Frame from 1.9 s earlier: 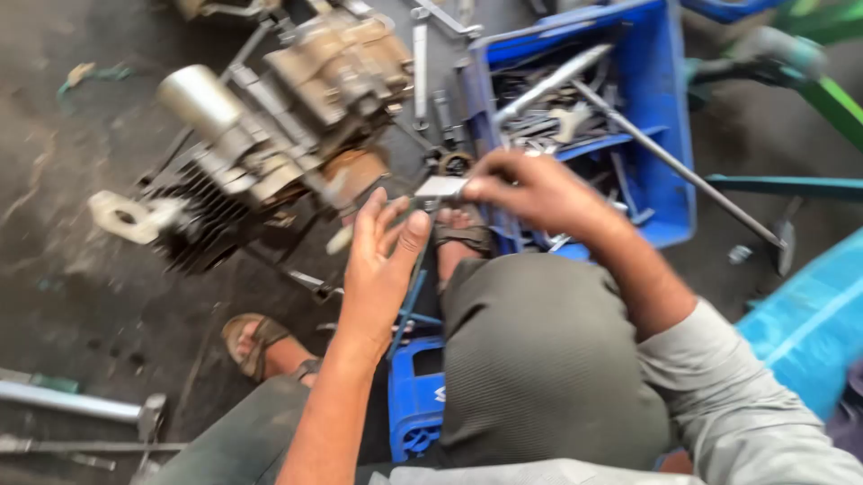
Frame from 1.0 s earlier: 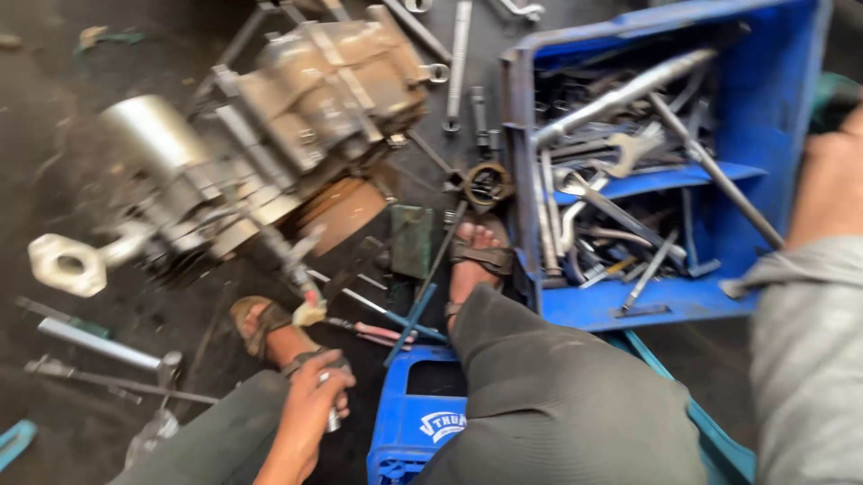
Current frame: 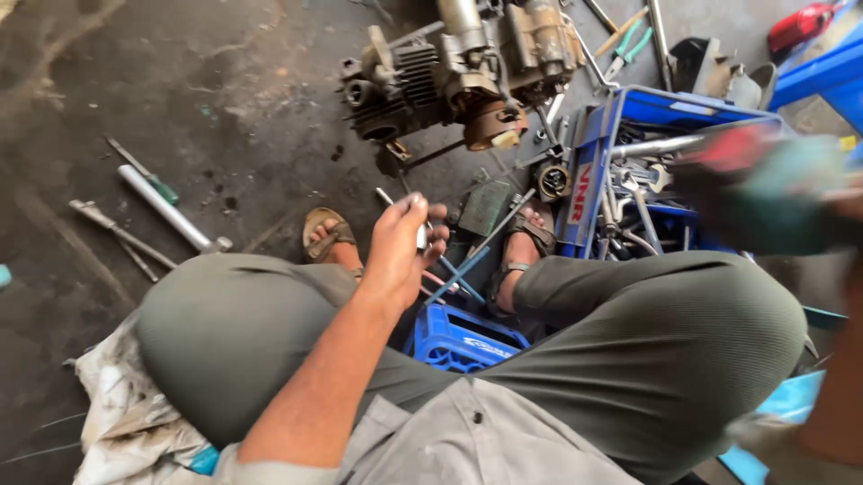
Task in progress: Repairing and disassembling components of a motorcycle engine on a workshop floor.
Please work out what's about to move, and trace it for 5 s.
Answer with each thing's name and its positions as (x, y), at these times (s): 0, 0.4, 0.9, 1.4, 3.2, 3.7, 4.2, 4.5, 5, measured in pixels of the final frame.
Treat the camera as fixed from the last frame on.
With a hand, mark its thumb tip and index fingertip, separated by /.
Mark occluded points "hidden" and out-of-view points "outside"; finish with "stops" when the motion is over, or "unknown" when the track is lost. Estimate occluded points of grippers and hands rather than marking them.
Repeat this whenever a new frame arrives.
silver deep socket: (422, 232) (365, 207) (381, 222) (405, 177) (397, 165) (398, 170) (398, 170) (397, 160) (398, 163)
teal cordless impact wrench: (775, 189) (472, 265) (415, 316) (410, 264) (408, 223) stops
left hand: (422, 204)/(429, 200) (355, 184)/(371, 185) (390, 203)/(411, 212) (408, 178)/(423, 182) (366, 129)/(346, 128) unknown
right hand: outside/(818, 245) (457, 285)/(465, 277) (455, 292)/(451, 258) (456, 272)/(446, 242) (453, 231)/(437, 206) (447, 225)/(439, 210) stops

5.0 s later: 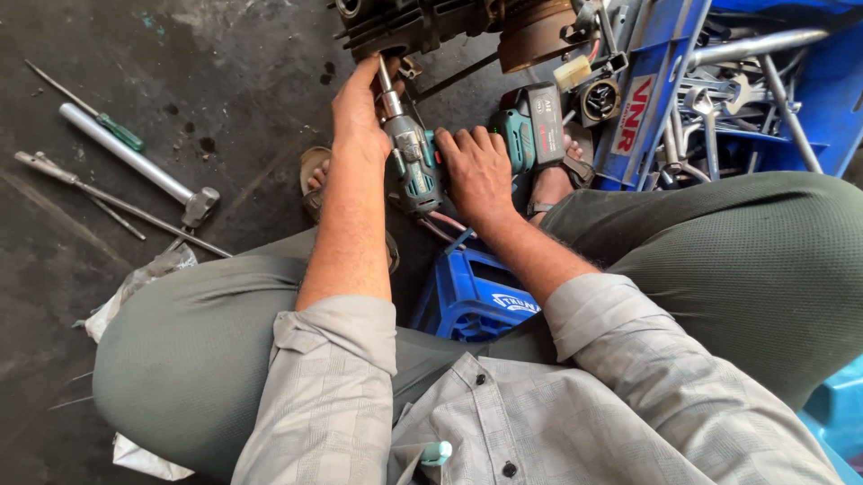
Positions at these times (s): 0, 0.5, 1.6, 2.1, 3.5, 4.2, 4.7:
silver deep socket: (387, 88) (382, 89) (382, 88) (384, 90) (387, 96) (382, 107) (344, 149)
teal cordless impact wrench: (414, 163) (411, 166) (414, 161) (413, 165) (416, 167) (420, 179) (392, 203)
left hand: (372, 56)/(379, 58) (362, 55)/(375, 59) (364, 64)/(373, 68) (370, 63)/(376, 67) (373, 66)/(382, 66) (372, 71)/(384, 79) (325, 117)/(330, 121)
right hand: (449, 159)/(438, 134) (448, 160)/(437, 136) (454, 156)/(435, 129) (454, 160)/(434, 132) (452, 160)/(440, 142) (461, 174)/(438, 147) (413, 227)/(410, 195)

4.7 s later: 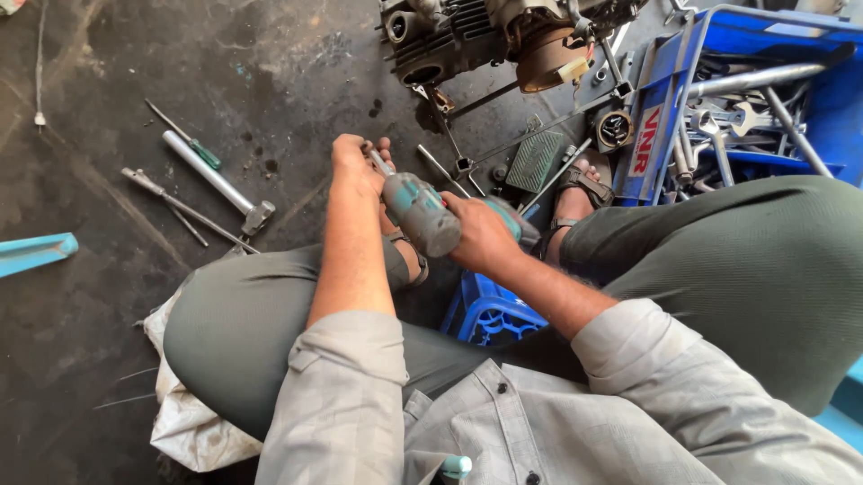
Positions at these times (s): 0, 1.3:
silver deep socket: (380, 163) (348, 130)
teal cordless impact wrench: (419, 212) (390, 193)
left hand: (365, 142)/(369, 145) (345, 138)/(357, 141)
right hand: (437, 235)/(436, 205) (393, 242)/(397, 165)

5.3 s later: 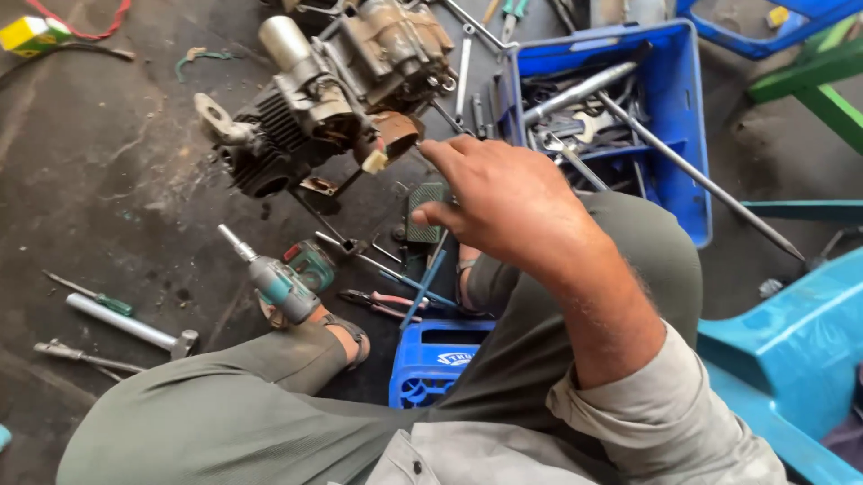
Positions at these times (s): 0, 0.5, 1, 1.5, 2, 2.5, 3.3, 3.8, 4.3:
long-nose pliers with pale handles: hidden hidden hidden hidden hidden (629, 121) (316, 294) (285, 256) (301, 202)
right hand: (417, 222)/(429, 149) (217, 323)/(219, 294) (388, 202)/(367, 150) (559, 205)/(567, 194) (613, 206)/(618, 202) (688, 117)/(644, 115) (300, 315)/(296, 304) (306, 274)/(297, 271) (317, 215)/(303, 219)

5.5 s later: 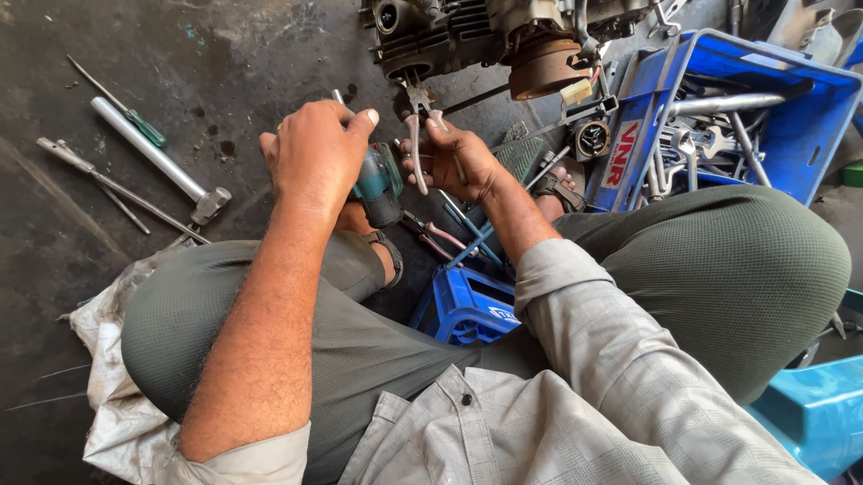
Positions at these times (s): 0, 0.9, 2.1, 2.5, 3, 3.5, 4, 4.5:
long-nose pliers with pale handles: (419, 106) (424, 101) (424, 111) (421, 107) (428, 111) (428, 112) (416, 131) (493, 94)
left hand: (372, 114)/(357, 136) (381, 111)/(355, 116) (384, 77)/(363, 95) (388, 75)/(362, 95) (390, 75)/(362, 93) (396, 83)/(366, 99) (396, 93)/(376, 100) (387, 70)/(395, 99)
right hand: (432, 116)/(408, 116) (437, 120)/(417, 122) (435, 132)/(421, 131) (435, 130)/(418, 130) (437, 128)/(425, 126) (439, 131)/(427, 133) (424, 152)/(412, 149) (496, 165)/(501, 156)

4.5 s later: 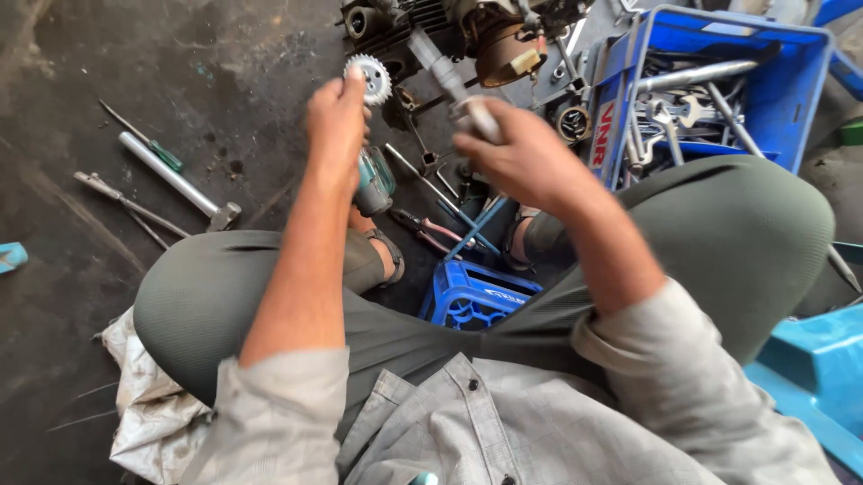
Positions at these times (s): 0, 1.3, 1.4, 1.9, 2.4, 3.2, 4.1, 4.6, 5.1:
long-nose pliers with pale handles: (446, 78) (529, 83) (528, 80) (508, 84) (523, 79) (524, 77) (518, 80) (497, 82) (488, 88)
round toothed cam sprocket: (368, 79) (429, 156) (435, 156) (447, 150) (459, 150) (459, 148) (457, 151) (447, 157) (445, 167)
small dark bolt: hidden hidden hidden hidden hidden (410, 171) (441, 152) hidden hidden
left hand: (356, 74)/(367, 101) (411, 164)/(442, 165) (418, 162)/(448, 166) (440, 164)/(451, 152) (426, 167)/(449, 156) (416, 164)/(409, 148) (441, 157)/(437, 146) (448, 163)/(433, 161) (431, 155)/(424, 157)
right hand: (457, 143)/(464, 136) (474, 168)/(488, 131) (472, 168)/(485, 129) (459, 165)/(480, 130) (467, 163)/(483, 126) (466, 162)/(484, 126) (464, 164)/(481, 127) (450, 172)/(468, 134) (448, 178)/(461, 141)

